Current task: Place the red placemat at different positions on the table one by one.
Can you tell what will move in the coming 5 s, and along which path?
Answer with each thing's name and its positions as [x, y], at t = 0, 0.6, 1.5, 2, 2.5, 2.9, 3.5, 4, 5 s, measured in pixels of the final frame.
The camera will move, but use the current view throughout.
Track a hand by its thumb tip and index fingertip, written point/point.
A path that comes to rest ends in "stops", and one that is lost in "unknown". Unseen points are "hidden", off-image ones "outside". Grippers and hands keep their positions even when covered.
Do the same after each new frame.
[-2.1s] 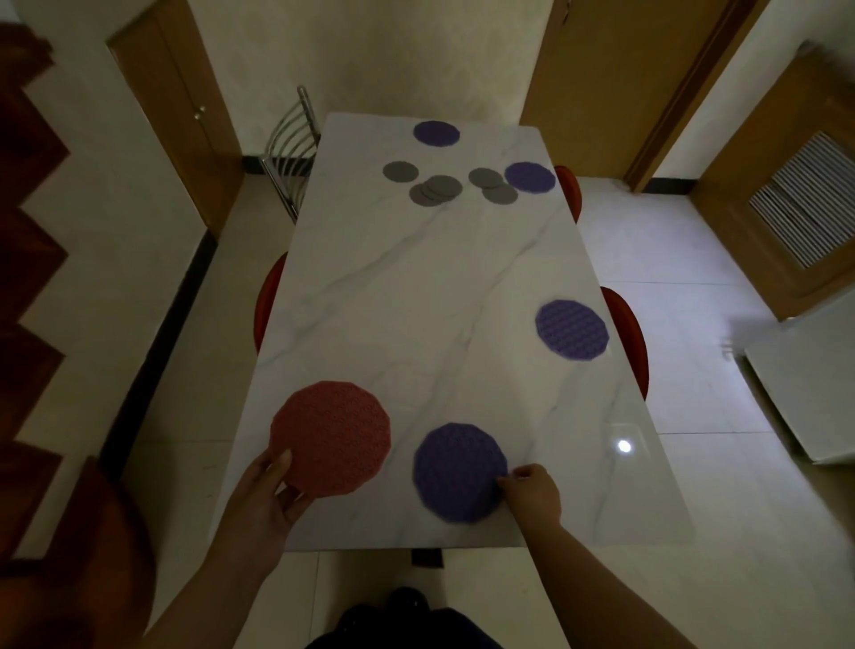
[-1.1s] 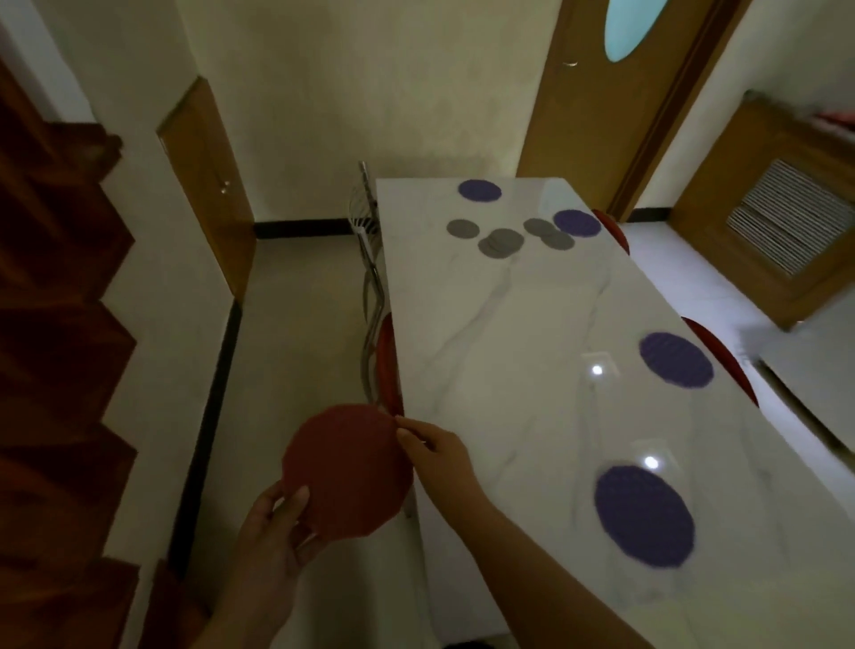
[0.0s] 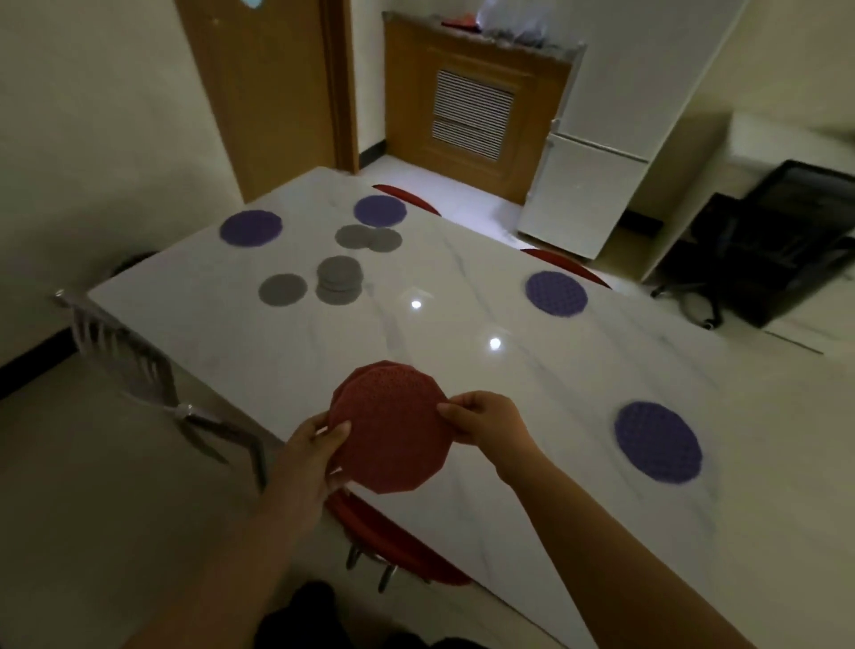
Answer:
red polygonal placemat: [393, 427] [400, 402] [472, 474] [448, 480] [453, 489] [457, 493] [484, 499] stops
red polygonal placemat: hidden [362, 343] [367, 361] [361, 373] [357, 372] [356, 375] [321, 346] [245, 327] [237, 332]
left hand: [350, 421]/[346, 411] [348, 361]/[360, 362] [338, 352]/[345, 350] [332, 364]/[337, 358] [328, 362]/[332, 358] [326, 366]/[330, 361] [294, 329]/[296, 324] [215, 309]/[227, 302] [219, 329]/[223, 324]
right hand: [438, 406]/[439, 410] [430, 396]/[443, 387] [504, 486]/[508, 478] [479, 490]/[484, 488] [488, 496]/[494, 495] [494, 502]/[511, 504] [371, 353]/[371, 347] [277, 338]/[286, 335] [254, 346]/[264, 344]

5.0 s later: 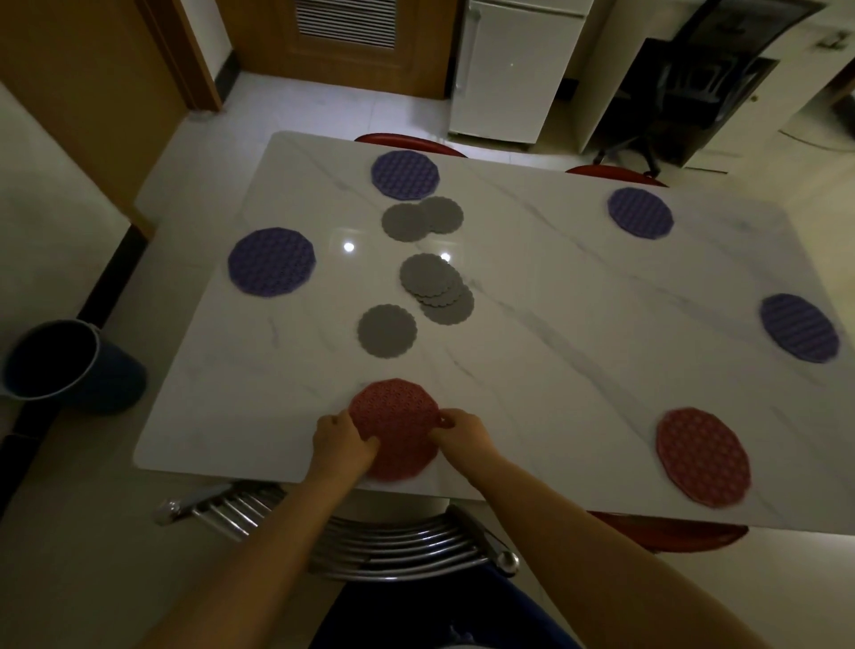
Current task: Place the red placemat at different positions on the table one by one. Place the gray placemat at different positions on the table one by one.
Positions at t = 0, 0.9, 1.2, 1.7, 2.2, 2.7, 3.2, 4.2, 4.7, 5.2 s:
gray scalloped placemat: [387, 331] [387, 331] [383, 335] [391, 321] [385, 307] [393, 299] [400, 300] hidden hidden hidden
gray scalloped placemat: [426, 274] [426, 274] [426, 274] [426, 274] [425, 277] [440, 251] [405, 300] [374, 301] hidden hidden
gray scalloped placemat: [406, 222] [406, 222] [406, 222] [406, 222] [406, 222] [406, 222] [406, 222] [397, 231] [403, 285] [388, 288]
left hand: [377, 440]/[357, 426] [363, 372]/[354, 354] [367, 359]/[357, 342] [369, 327]/[373, 324] [365, 315]/[368, 308] [375, 308]/[377, 303] [381, 306]/[391, 298] [359, 313]/[361, 303] [386, 298]/[390, 293] [374, 304]/[374, 296]
right hand: [435, 436]/[429, 424] [399, 330]/[415, 312] [391, 338]/[407, 304] [408, 308]/[410, 306] [425, 272]/[436, 251] [455, 237]/[455, 234] [412, 284]/[416, 275] [416, 221]/[415, 220] [426, 280]/[426, 278] [418, 262]/[423, 251]

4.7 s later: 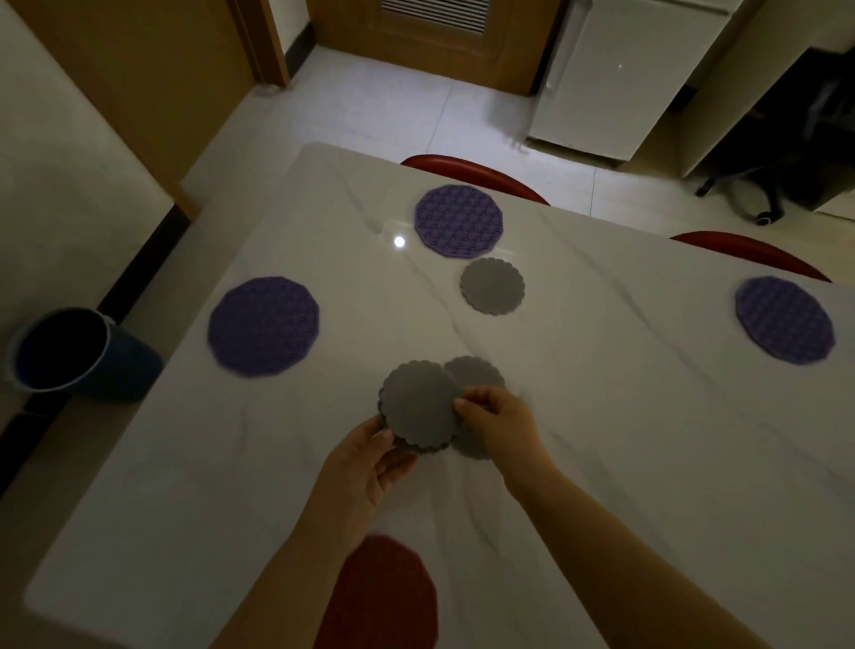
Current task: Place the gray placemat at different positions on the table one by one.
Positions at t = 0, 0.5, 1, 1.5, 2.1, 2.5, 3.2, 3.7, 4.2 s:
gray scalloped placemat: [421, 403] [400, 398] [363, 425] [390, 433] hidden hidden hidden hidden hidden
gray scalloped placemat: [492, 286] [492, 286] [486, 290] [434, 397] [443, 462] [421, 478] [416, 490] [421, 510] hidden
gray scalloped placemat: [474, 375] [474, 375] [474, 375] [474, 375] [474, 375] [465, 392] [491, 386] [478, 532] [485, 554]
left hand: [389, 429]/[400, 409] [374, 426]/[379, 408] [334, 455]/[343, 434] [376, 447]/[385, 427] [402, 476]/[423, 464] [399, 504]/[401, 481] [392, 519]/[395, 497] [434, 553]/[434, 504] [449, 565]/[454, 507]
right hand: [454, 399]/[455, 399] [448, 369]/[458, 351] [490, 296]/[527, 283] [464, 392]/[468, 386] [475, 447]/[485, 421] [470, 397]/[501, 357] [510, 374]/[517, 362] [519, 502]/[514, 483] [532, 519]/[524, 492]

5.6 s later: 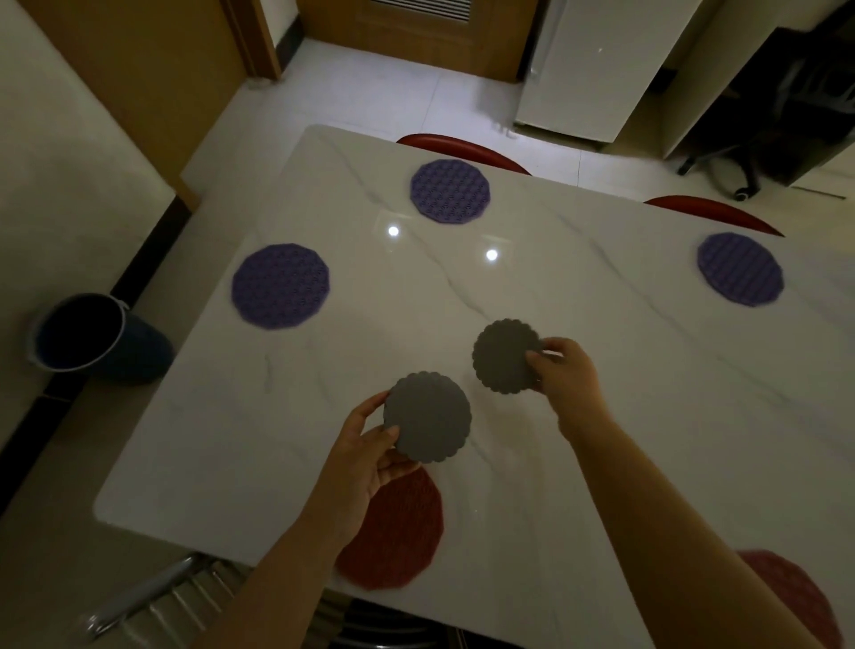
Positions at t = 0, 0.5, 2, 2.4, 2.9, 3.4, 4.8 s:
gray scalloped placemat: [427, 416] hidden hidden [343, 507] [352, 514] [429, 564] outside
gray scalloped placemat: [508, 356] [465, 420] [423, 588] [500, 541] [494, 560] [486, 551] [486, 551]
left hand: [396, 430]/[393, 396] [430, 427]/[426, 394] [381, 601]/[373, 504] [308, 547]/[303, 480] [318, 551]/[309, 489] [394, 598]/[389, 526] outside
right hand: [529, 353]/[533, 347] [493, 410]/[500, 400] [485, 575]/[490, 576] [544, 549]/[547, 546] [528, 568]/[537, 554] [539, 559]/[544, 531] outside

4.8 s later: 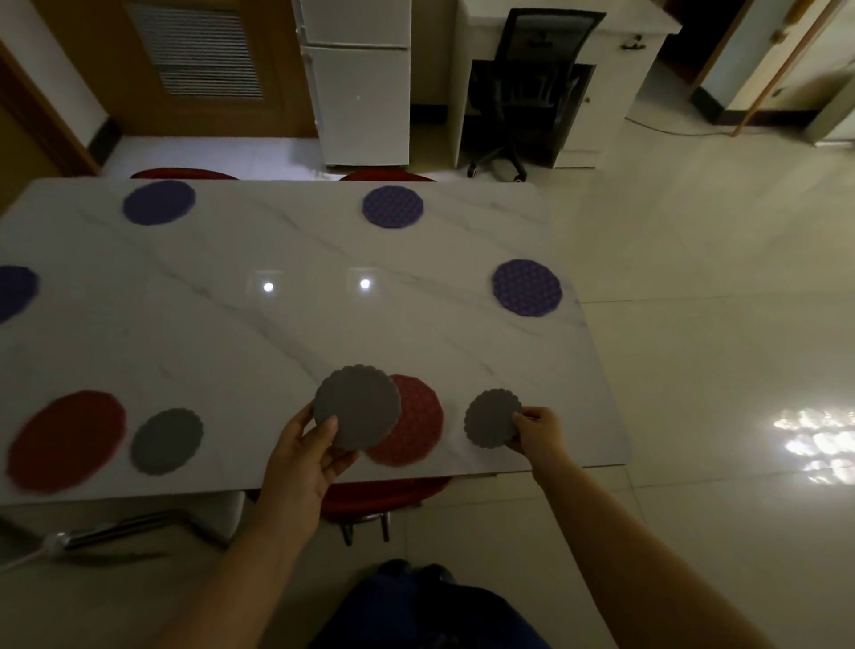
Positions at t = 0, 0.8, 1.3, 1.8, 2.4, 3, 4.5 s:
gray scalloped placemat: hidden [452, 385] [618, 335] [616, 289] [546, 253] [548, 246] [523, 243]
left hand: [336, 419]/[326, 397] [442, 382]/[434, 364] [644, 335]/[620, 321] [631, 283]/[615, 274] [557, 247]/[542, 245] [578, 240]/[563, 248] [512, 191]/[505, 195]
right hand: [514, 417]/[515, 415] [524, 386]/[523, 388] [681, 314]/[663, 300] [668, 263]/[652, 245] [579, 211]/[557, 199] [557, 204]/[562, 200] [504, 152]/[496, 158]

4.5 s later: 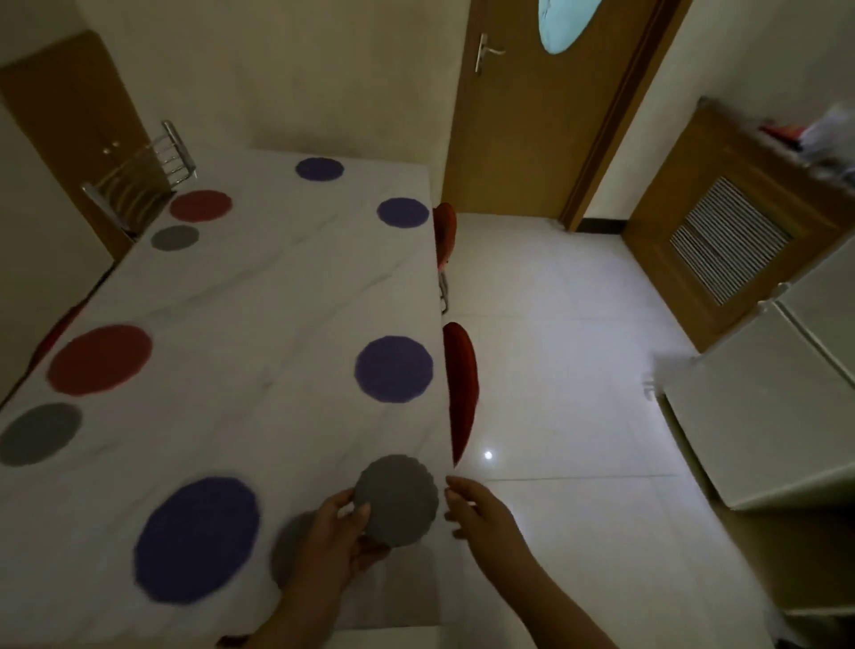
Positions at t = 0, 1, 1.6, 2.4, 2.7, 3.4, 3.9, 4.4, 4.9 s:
gray scalloped placemat: hidden hidden hidden hidden hidden [424, 273] [417, 200] [408, 174] [408, 185]
gray scalloped placemat: [397, 499] [457, 334] [410, 312] [408, 316] [408, 318] [408, 323] stops
left hand: [368, 503]/[363, 491] [443, 348]/[437, 348] [409, 333]/[405, 326] [436, 355]/[427, 353] [443, 359]/[434, 356] [426, 285]/[422, 284] [418, 218]/[415, 218] [417, 203]/[413, 201] [414, 200]/[410, 200]
right hand: [446, 488]/[440, 475] [466, 309]/[475, 311] [416, 289]/[418, 292] [409, 297]/[411, 298] [412, 294]/[406, 296] [419, 251]/[400, 257] [414, 188]/[415, 178] [408, 165]/[406, 166] [405, 173]/[404, 175]

